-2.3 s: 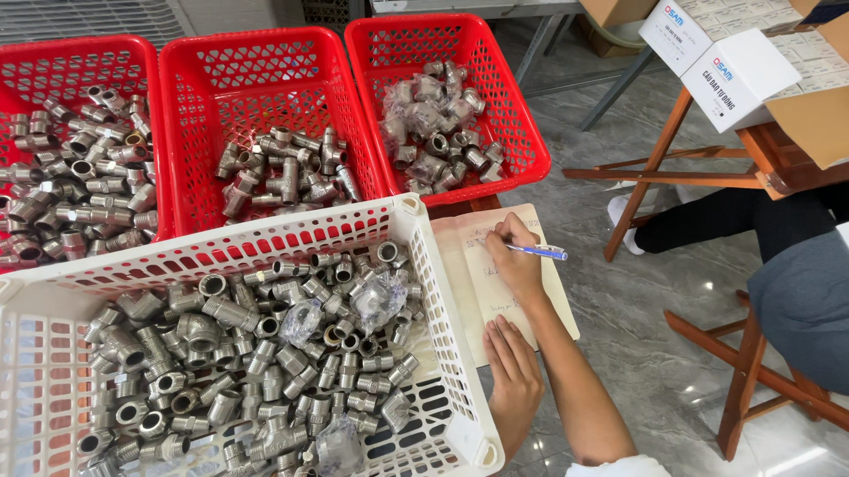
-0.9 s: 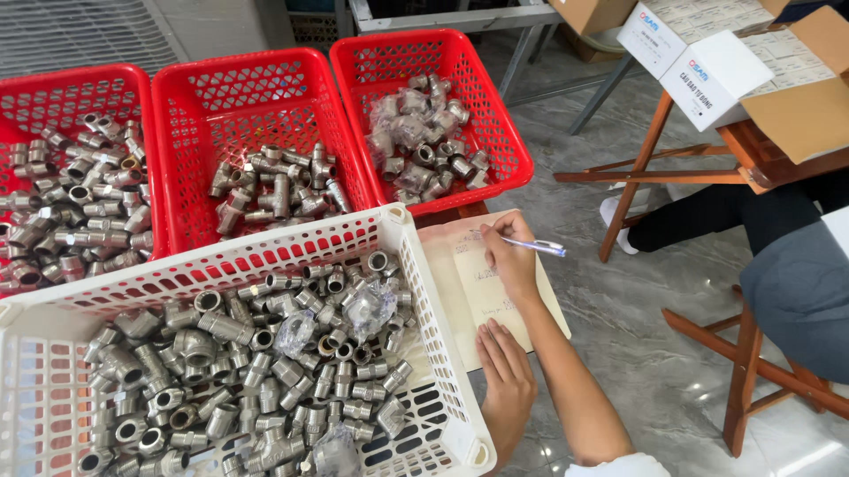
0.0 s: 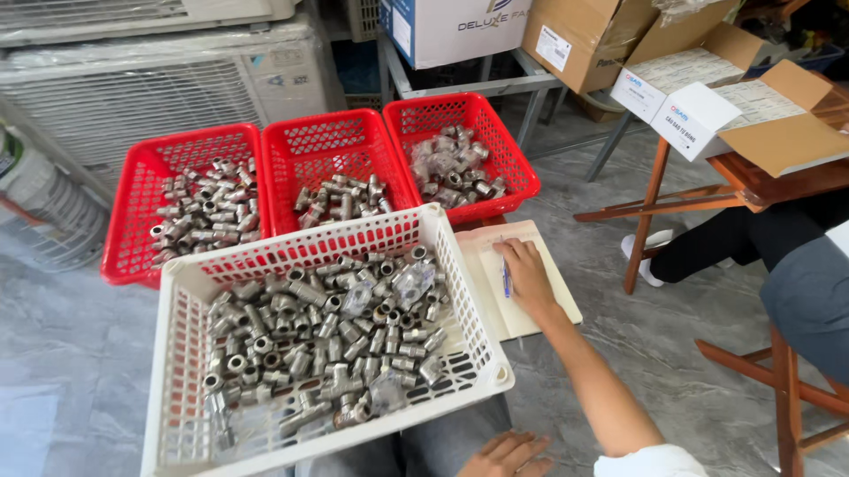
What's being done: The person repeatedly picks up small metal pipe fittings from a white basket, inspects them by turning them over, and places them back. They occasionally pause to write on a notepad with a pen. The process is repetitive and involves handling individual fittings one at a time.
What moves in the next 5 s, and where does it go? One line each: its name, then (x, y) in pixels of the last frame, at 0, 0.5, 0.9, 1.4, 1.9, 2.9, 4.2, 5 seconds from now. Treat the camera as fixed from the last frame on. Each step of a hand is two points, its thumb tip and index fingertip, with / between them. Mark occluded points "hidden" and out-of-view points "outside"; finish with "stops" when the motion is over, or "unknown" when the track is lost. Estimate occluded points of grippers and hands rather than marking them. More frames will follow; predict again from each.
blue ballpoint pen: (505, 276) (486, 270) stops
steel tee fitting: (341, 384) (341, 384) (341, 384) (341, 384) (333, 386) (326, 261) (319, 262) (312, 263)
left hand: (539, 468)/(551, 458) (289, 370)/(299, 355) (274, 240)/(277, 227) (272, 273)/(269, 267) (279, 291)/(277, 281) (313, 282)/(311, 260) (299, 278)/(297, 265) (312, 277)/(302, 257)
right hand: (513, 274)/(492, 245) (514, 266)/(484, 247) (342, 251)/(319, 234) (306, 344)/(305, 339) (333, 399)/(327, 382) (322, 253)/(322, 239) (335, 248)/(321, 237) (309, 275)/(305, 248)

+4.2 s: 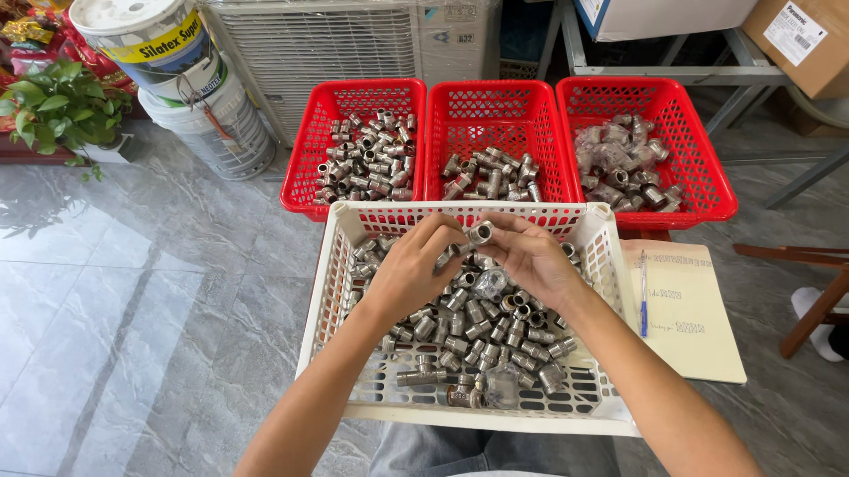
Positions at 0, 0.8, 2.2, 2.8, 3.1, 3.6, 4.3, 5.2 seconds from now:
steel tee fitting: (470, 238) (463, 237) (473, 245) (477, 245) (470, 246) (478, 248) (487, 249) (465, 241)
left hand: (459, 254)/(465, 243) (467, 254)/(461, 232) (466, 239)/(464, 228) (463, 230)/(458, 263) (457, 226)/(446, 276) (469, 232)/(462, 282) (497, 273)/(484, 286) (467, 254)/(468, 229)
right hand: (495, 231)/(481, 215) (470, 254)/(471, 226) (495, 220)/(483, 247) (495, 222)/(492, 270) (490, 224)/(491, 276) (486, 228)/(492, 265) (495, 215)/(481, 249) (469, 253)/(471, 229)

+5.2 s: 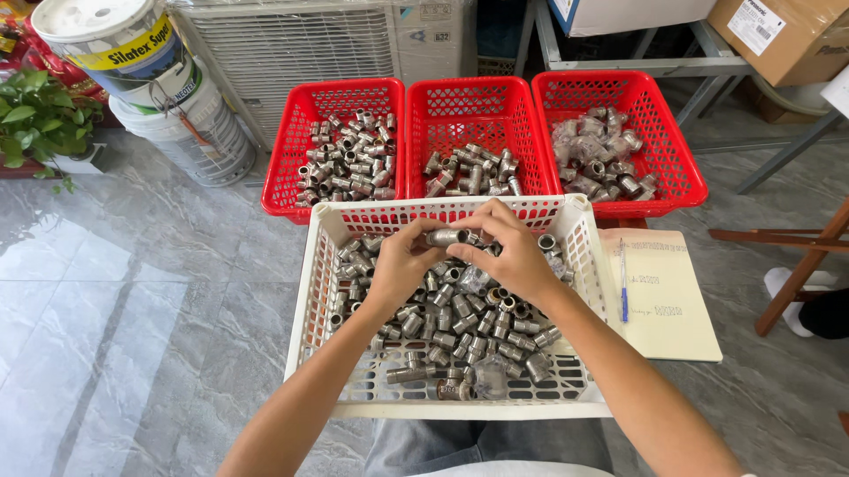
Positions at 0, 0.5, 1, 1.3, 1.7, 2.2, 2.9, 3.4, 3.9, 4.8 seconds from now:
steel tee fitting: (448, 238) (502, 169) (492, 178) stops
steel tee fitting with grey cap: (455, 388) (455, 388) (455, 388) (453, 383) (475, 268) (463, 246) (481, 272) (494, 295) (492, 311) (478, 323)
left hand: (450, 252)/(449, 227) (438, 257)/(437, 245) (441, 270)/(440, 259) (456, 280)/(456, 268) (470, 261)/(471, 251) (470, 264)/(457, 232) (487, 295)/(480, 265) (477, 310)/(469, 275) (473, 302)/(473, 264) (468, 319)/(475, 287)
right hand: (451, 251)/(452, 227) (491, 181)/(492, 163) (471, 371)/(454, 365) (470, 376)/(456, 373) (492, 285)/(481, 271) (489, 254)/(476, 241) (500, 272)/(484, 252) (524, 313)/(521, 276) (517, 334)/(510, 312) (501, 339)/(496, 318)

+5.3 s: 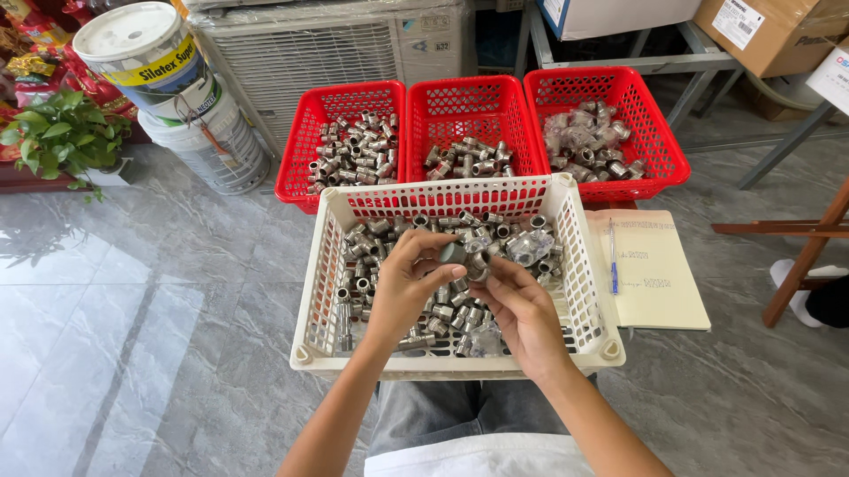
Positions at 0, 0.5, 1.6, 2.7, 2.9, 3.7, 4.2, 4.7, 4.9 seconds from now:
steel tee fitting with grey cap: (466, 261) (467, 270) (448, 270) (464, 272) (464, 277) (497, 229) (463, 123) (445, 137) (445, 137)
left hand: (466, 269)/(455, 237) (480, 287)/(464, 257) (438, 279)/(449, 261) (444, 284)/(474, 297) (443, 282)/(477, 297) (386, 286)/(400, 281) (402, 289)/(411, 284) (397, 291)/(403, 284) (396, 290)/(403, 283)
right hand: (492, 282)/(486, 259) (494, 268)/(481, 256) (475, 300)/(465, 269) (480, 275)/(477, 252) (483, 271)/(480, 256) (513, 229)/(501, 229) (478, 189)/(478, 187) (425, 310)/(415, 297) (423, 330)/(406, 324)

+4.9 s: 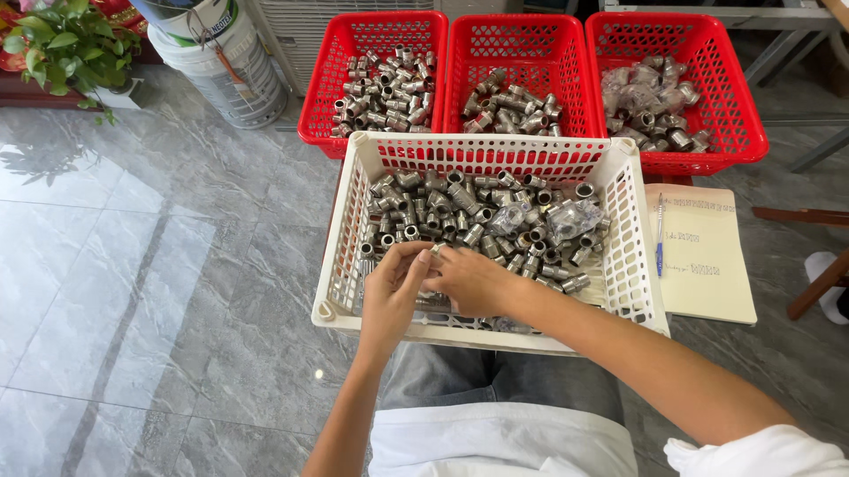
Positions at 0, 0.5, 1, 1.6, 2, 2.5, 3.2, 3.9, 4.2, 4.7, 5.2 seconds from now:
long steel tee fitting: (432, 297) (438, 282) (494, 250) (501, 252) (504, 250) (491, 248) (495, 260) (509, 265) (509, 273) (510, 268) (509, 254)
left hand: (429, 253)/(436, 245) (430, 256)/(433, 243) (482, 261)/(472, 238) (487, 260)/(483, 238) (477, 256)/(472, 228) (468, 246)/(467, 212) (494, 276)/(491, 249) (478, 275)/(480, 261) (481, 269)/(484, 252) (486, 277)/(488, 251) (471, 252)/(486, 244)
right hand: (448, 294)/(430, 286) (461, 299)/(445, 287) (498, 273)/(510, 219) (527, 263)/(516, 240) (536, 272)/(531, 245) (510, 284)/(507, 275) (501, 283)/(506, 258) (532, 277)/(532, 249) (524, 292)/(523, 265) (521, 280)/(521, 246) (536, 256)/(536, 245)

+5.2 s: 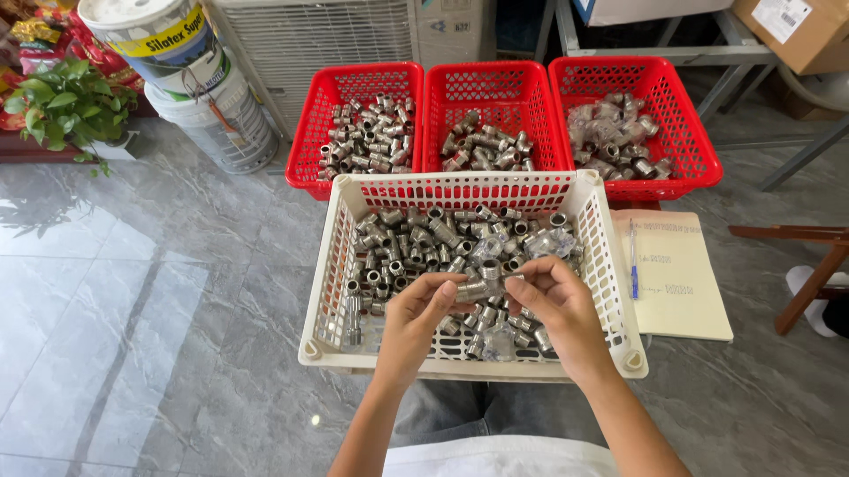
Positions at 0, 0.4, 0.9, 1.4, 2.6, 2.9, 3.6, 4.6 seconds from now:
long steel tee fitting: (484, 285) (492, 281) (504, 236) hidden hidden hidden hidden hidden
fitting in clear plastic bag: (550, 245) (550, 245) (550, 245) (550, 245) (550, 245) (545, 241) (535, 291) (535, 291)
small steel pipe fitting: hidden hidden hidden hidden hidden hidden (503, 225) (469, 239)
left hand: (450, 285)/(464, 276) (483, 302)/(477, 275) (461, 305)/(449, 269) (460, 308)/(460, 293) (451, 311)/(455, 302) (452, 311)/(456, 301) (452, 311)/(456, 301) (447, 300)/(443, 281)
right hand: (511, 286)/(512, 275) (520, 283)/(505, 268) (531, 241)/(529, 240) (532, 224)/(528, 222) (596, 237)/(581, 232) (564, 250)/(553, 239) (503, 230)/(495, 220) (472, 241)/(474, 226)

